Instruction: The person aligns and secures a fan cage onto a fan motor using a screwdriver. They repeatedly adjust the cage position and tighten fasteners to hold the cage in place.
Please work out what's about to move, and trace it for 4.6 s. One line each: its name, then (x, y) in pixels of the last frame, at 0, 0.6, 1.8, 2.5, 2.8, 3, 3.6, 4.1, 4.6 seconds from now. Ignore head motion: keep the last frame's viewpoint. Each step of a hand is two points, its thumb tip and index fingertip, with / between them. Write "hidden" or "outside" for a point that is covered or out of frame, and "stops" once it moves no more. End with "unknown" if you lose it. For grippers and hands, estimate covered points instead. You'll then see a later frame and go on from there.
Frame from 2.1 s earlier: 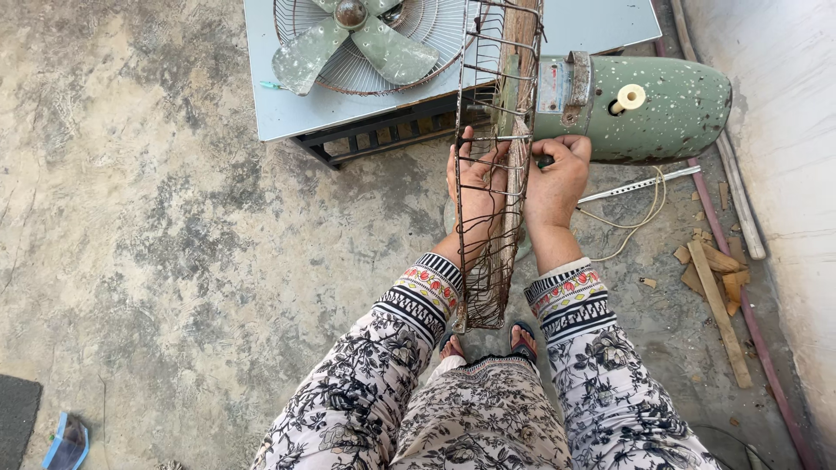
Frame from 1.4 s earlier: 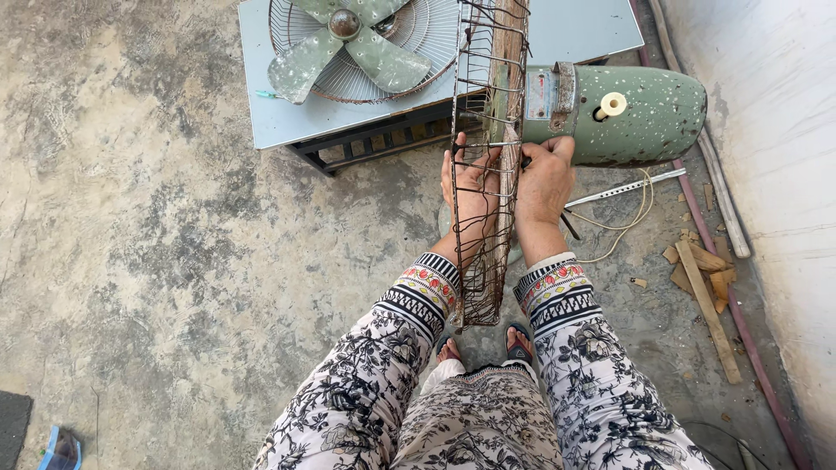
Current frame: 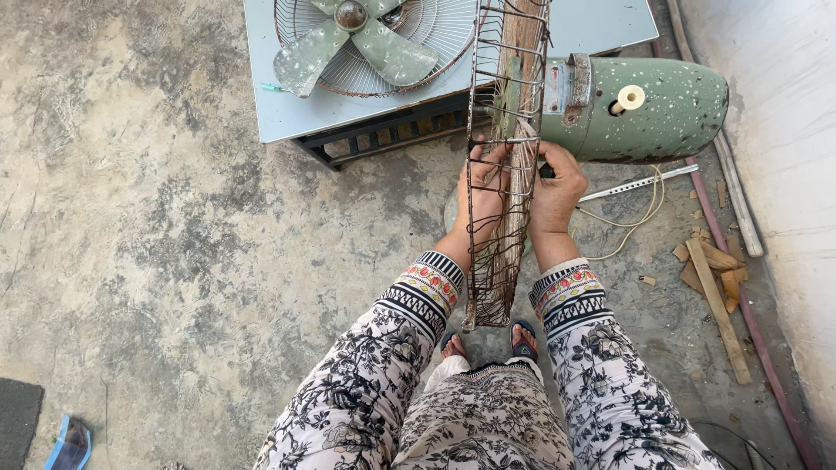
rusty wire fan cage: (506, 144) (495, 145) (493, 130) (498, 128) (501, 128) (502, 132) (510, 132) stops
green-handled screwdriver: (547, 171) (550, 171) (529, 166) (541, 167) (536, 167) (537, 166) (540, 178) (543, 177) (546, 181)
left hand: (507, 171)/(509, 147) (506, 175)/(506, 135) (480, 209)/(507, 138) (496, 170)/(515, 130) (499, 167)/(515, 131) (494, 180)/(506, 131) (446, 160)/(450, 117) stops
right hand: (526, 154)/(533, 146) (527, 151)/(531, 146) (516, 152)/(524, 150) (521, 156)/(528, 147) (521, 160)/(527, 152) (525, 159)/(529, 152) (530, 163)/(530, 153) (533, 159)/(534, 148) (541, 165)/(535, 151)

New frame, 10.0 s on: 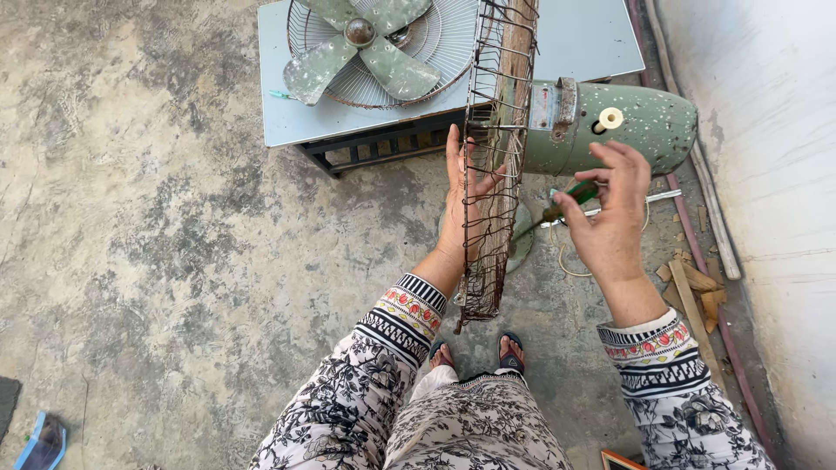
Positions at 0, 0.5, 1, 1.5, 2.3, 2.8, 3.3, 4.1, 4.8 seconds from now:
rusty wire fan cage: (499, 137) (485, 142) (485, 146) (486, 148) (491, 152) stops
green-handled screwdriver: (559, 209) (532, 202) (515, 212) (517, 209) (518, 207) (520, 208) (516, 208) (518, 209) (528, 205)
left hand: (458, 157)/(448, 126) (459, 166)/(451, 130) (459, 165)/(450, 130) (481, 171)/(460, 132) (465, 172)/(455, 129) (462, 170)/(453, 128) (463, 172)/(453, 129) (469, 174)/(467, 136) (472, 177)/(471, 138)
right hand: (562, 197)/(590, 153) (535, 232)/(543, 212) (526, 239)/(518, 222) (512, 233)/(524, 215) (514, 228)/(524, 212) (516, 228)/(526, 213) (515, 227)/(522, 207) (514, 237)/(526, 217) (531, 223)/(541, 212)

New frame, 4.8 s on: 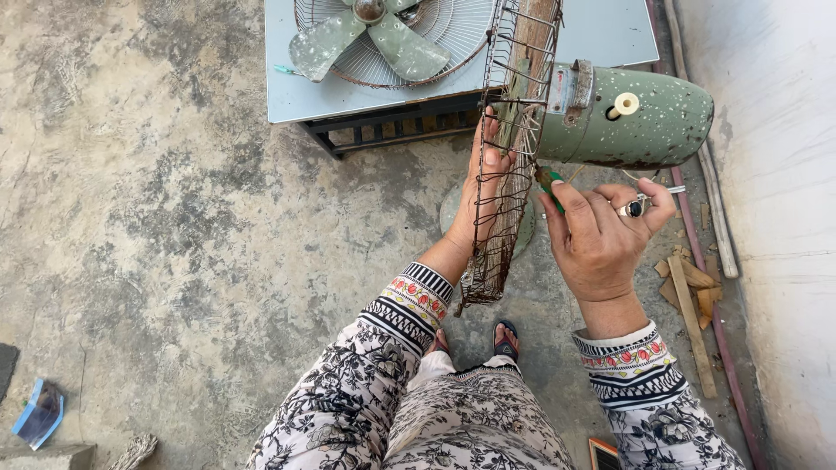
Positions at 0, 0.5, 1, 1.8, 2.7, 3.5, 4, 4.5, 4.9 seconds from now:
right hand: (547, 198)/(559, 186) (552, 197)/(562, 187) (543, 192)/(548, 182) (548, 193)/(546, 182) (526, 195)/(550, 193) (547, 201)/(549, 172) (529, 187)/(552, 194) (533, 195)/(536, 160) (526, 190)/(555, 188)

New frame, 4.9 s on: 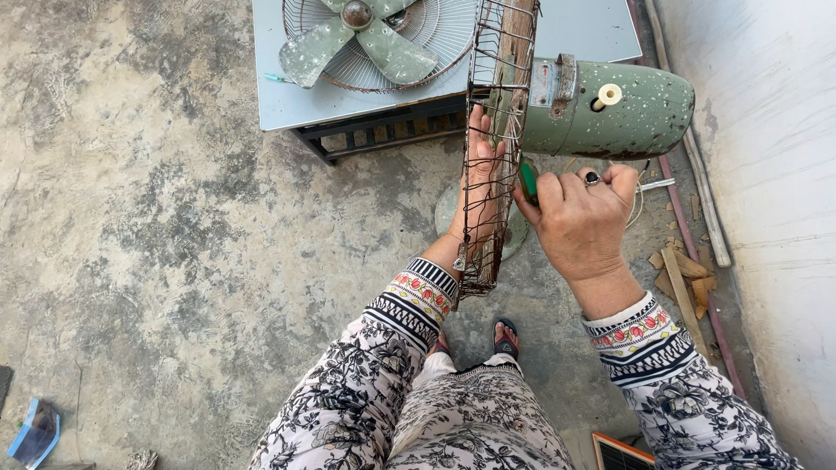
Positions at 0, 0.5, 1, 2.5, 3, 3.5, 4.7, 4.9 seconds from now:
rusty wire fan cage: (498, 120) (497, 122) (497, 124) (502, 125) (502, 123) (504, 123) (587, 159) (587, 159)
green-handled screwdriver: (526, 172) (528, 169) (526, 175) (527, 187) (530, 170) (537, 177) (562, 159) hidden
right hand: (518, 187)/(547, 184) (529, 195)/(526, 171) (518, 185)/(542, 172) (520, 193)/(530, 178) (534, 197)/(523, 175) (539, 194)/(527, 183) (551, 167)/(575, 143) (560, 145)/(565, 131)

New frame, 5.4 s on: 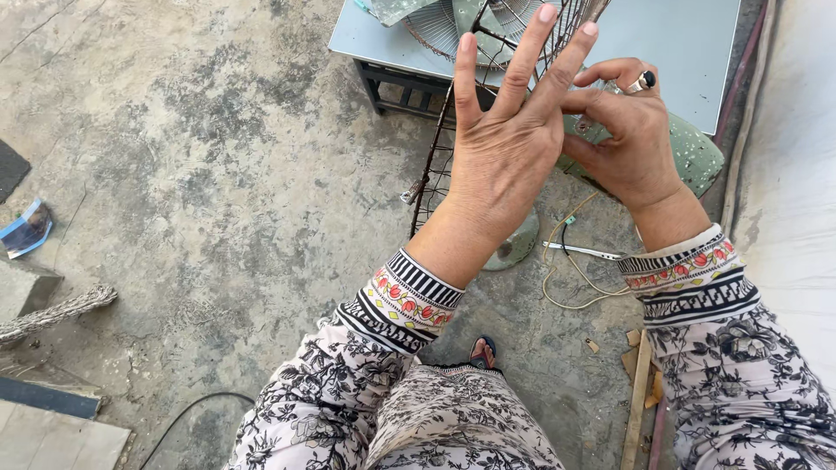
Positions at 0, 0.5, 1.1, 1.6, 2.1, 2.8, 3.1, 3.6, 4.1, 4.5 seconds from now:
left hand: (535, 122)/(537, 108) (525, 175)/(536, 152) (525, 189)/(527, 175) (527, 187)/(527, 175) (527, 188)/(529, 173) (533, 185)/(532, 174) (529, 186)/(531, 176) (529, 195)/(542, 172) (544, 196)/(531, 170) (527, 194)/(541, 175)
right hand: (556, 136)/(559, 106) (539, 170)/(543, 155) (535, 188)/(535, 169) (537, 186)/(535, 167) (538, 187)/(535, 165) (539, 187)/(538, 167) (541, 186)/(539, 167) (538, 183)/(548, 168) (544, 176)/(541, 156) (536, 177)/(545, 158)

